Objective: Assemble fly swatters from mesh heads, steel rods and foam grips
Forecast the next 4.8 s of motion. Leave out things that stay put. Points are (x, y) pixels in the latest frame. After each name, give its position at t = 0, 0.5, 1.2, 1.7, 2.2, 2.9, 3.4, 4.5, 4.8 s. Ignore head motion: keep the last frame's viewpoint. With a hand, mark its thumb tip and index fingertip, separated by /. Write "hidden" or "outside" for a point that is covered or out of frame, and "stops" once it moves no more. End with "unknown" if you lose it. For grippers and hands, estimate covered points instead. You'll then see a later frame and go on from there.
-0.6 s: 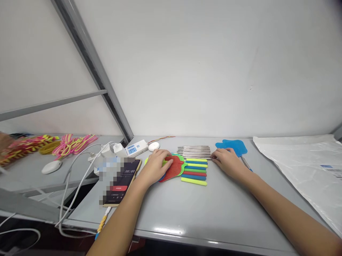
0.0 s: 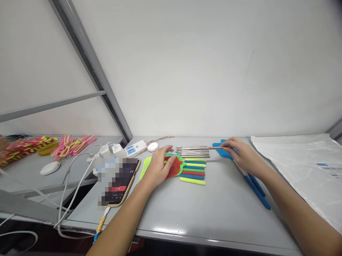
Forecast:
telescopic steel rod: (206, 148) (191, 158) (176, 187) (164, 173) (183, 197) (193, 186) (195, 165) (198, 163) (198, 163)
neon yellow foam grip: (192, 181) (192, 181) (192, 181) (192, 181) (194, 181) (200, 166) (221, 154) stops
left hand: (173, 157)/(174, 148) (177, 160)/(178, 158) (187, 170)/(195, 175) (172, 155)/(180, 164) (200, 199)/(203, 205) (205, 188)/(202, 195) (199, 166)/(195, 170) (200, 165)/(197, 168) (200, 165)/(197, 168)
right hand: (225, 147)/(220, 149) (214, 159)/(208, 161) (199, 171)/(194, 172) (196, 186)/(197, 181) (199, 181)/(202, 183) (209, 167)/(207, 166) (226, 148)/(227, 149) stops

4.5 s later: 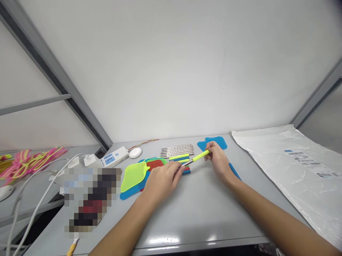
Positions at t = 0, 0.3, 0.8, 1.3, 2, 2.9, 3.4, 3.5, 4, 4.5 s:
telescopic steel rod: (181, 166) (181, 166) (181, 166) (182, 166) hidden (175, 162) (176, 163) (176, 164) (173, 161) (174, 166)
neon yellow foam grip: (203, 154) (203, 154) (202, 155) (200, 157) (188, 165) (200, 154) (202, 153) (199, 156) (195, 158) (193, 165)
left hand: (183, 169)/(181, 171) (183, 168)/(181, 171) (183, 168)/(181, 170) (183, 169)/(181, 171) (185, 171)/(182, 166) (177, 165)/(168, 166) (178, 165)/(172, 168) (179, 166)/(172, 169) (173, 163)/(169, 166) (175, 165)/(171, 170)
right hand: (210, 149)/(208, 150) (209, 149)/(208, 150) (209, 149)/(207, 151) (207, 150)/(206, 152) (194, 157)/(193, 161) (206, 149)/(205, 149) (207, 149)/(206, 149) (205, 151)/(204, 151) (194, 158)/(193, 160) (192, 169)/(198, 174)

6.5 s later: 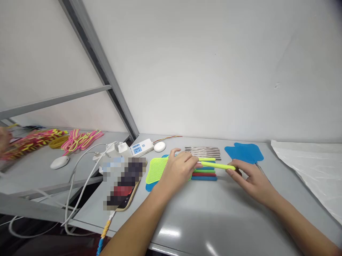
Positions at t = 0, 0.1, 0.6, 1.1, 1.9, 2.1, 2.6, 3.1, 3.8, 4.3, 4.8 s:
telescopic steel rod: (196, 163) (203, 167) (208, 172) (211, 167) (213, 170) (210, 170) (209, 175) (220, 184) stops
neon yellow foam grip: (217, 166) (222, 170) (222, 176) (228, 171) (230, 174) (227, 173) (226, 177) (233, 178) hidden hidden hidden
neon yellow mesh swatter head: (157, 169) (157, 169) (157, 169) (157, 169) (159, 173) (160, 172) (166, 172) (189, 210) (192, 218) (191, 216) (190, 215)
left hand: (200, 164)/(197, 164) (204, 168)/(200, 168) (208, 170)/(204, 170) (206, 166)/(206, 169) (172, 158)/(172, 158) (173, 165)/(173, 165) (178, 163)/(178, 163) (211, 196)/(210, 183) (215, 202)/(214, 185) stops
right hand: (228, 171)/(229, 175) (223, 176)/(222, 171) (217, 177)/(218, 174) (225, 171)/(223, 169) (225, 173)/(222, 170) (224, 175)/(221, 172) (221, 178)/(219, 175) (227, 176)/(235, 182) (228, 169)/(235, 180) (226, 169)/(234, 180) (226, 169)/(232, 180)

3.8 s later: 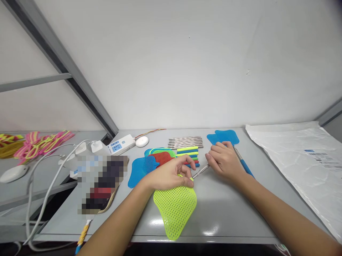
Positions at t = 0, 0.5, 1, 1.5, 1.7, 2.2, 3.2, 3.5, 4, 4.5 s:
telescopic steel rod: (202, 171) (201, 170) (200, 170) (200, 171) (200, 172) (199, 175) (202, 148) (199, 149) (199, 153) (200, 152)
neon yellow foam grip: hidden hidden hidden (216, 164) (214, 162) (215, 157) (215, 148) (213, 152) (214, 154) (214, 157)
neon yellow mesh swatter head: (176, 206) (174, 204) (174, 202) (172, 205) (170, 207) (169, 209) (170, 146) stops
left hand: (195, 187)/(194, 171) (194, 185)/(194, 173) (193, 186)/(195, 173) (191, 186)/(195, 172) (191, 187)/(195, 173) (192, 191)/(195, 174) (160, 138)/(169, 136) (159, 135)/(167, 134) (168, 142)/(170, 136) (170, 143)/(172, 139)
right hand: (207, 154)/(214, 163) (205, 155)/(213, 164) (205, 155)/(212, 165) (206, 157)/(214, 162) (206, 159)/(214, 163) (204, 158)/(213, 165) (207, 149)/(215, 154) (205, 152)/(212, 155) (204, 156)/(209, 157) (204, 155)/(209, 156)

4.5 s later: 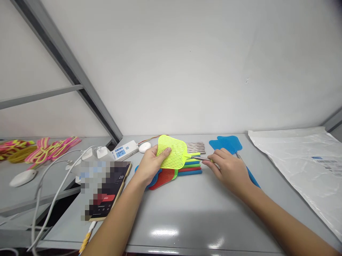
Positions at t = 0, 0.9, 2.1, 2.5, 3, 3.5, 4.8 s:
telescopic steel rod: (203, 159) (189, 164) (186, 160) (184, 158) (191, 168) (193, 174) (179, 165)
neon yellow foam grip: (217, 164) (200, 172) (200, 168) (198, 167) (205, 181) (216, 208) (214, 204)
neon yellow mesh swatter head: (172, 152) (161, 142) (157, 140) (154, 140) (167, 141) (173, 145) (145, 128)
left hand: (172, 149)/(175, 145) (171, 146)/(179, 144) (171, 145)/(177, 145) (167, 145)/(173, 145) (180, 150)/(189, 152) (182, 153)/(193, 160) (163, 143)/(169, 147)
right hand: (206, 161)/(211, 163) (197, 172)/(200, 181) (198, 171)/(196, 174) (198, 171)/(197, 170) (194, 176)/(194, 182) (192, 174)/(193, 187) (191, 178)/(200, 194)

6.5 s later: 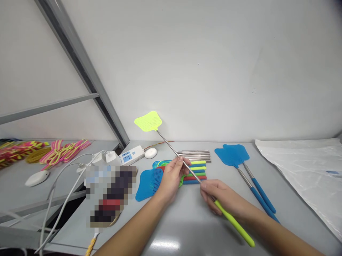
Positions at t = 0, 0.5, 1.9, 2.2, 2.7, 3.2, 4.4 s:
telescopic steel rod: (185, 164) (177, 161) (169, 141) (171, 139) (168, 137) (168, 140) (167, 144)
neon yellow foam grip: (234, 223) (229, 215) (247, 220) (244, 221) (242, 218) (249, 215) (284, 198)
neon yellow mesh swatter head: (149, 122) (133, 118) (104, 68) (112, 69) (109, 72) (96, 75) (98, 103)
left hand: (184, 158)/(190, 164) (170, 151)/(176, 156) (165, 133)/(175, 143) (172, 140)/(184, 149) (189, 152)/(195, 165) (191, 153)/(197, 165) (188, 149)/(196, 153)
right hand: (201, 183)/(208, 202) (199, 183)/(211, 200) (210, 183)/(221, 199) (209, 183)/(221, 200) (205, 180)/(219, 195) (212, 181)/(225, 195) (271, 195)/(271, 197)

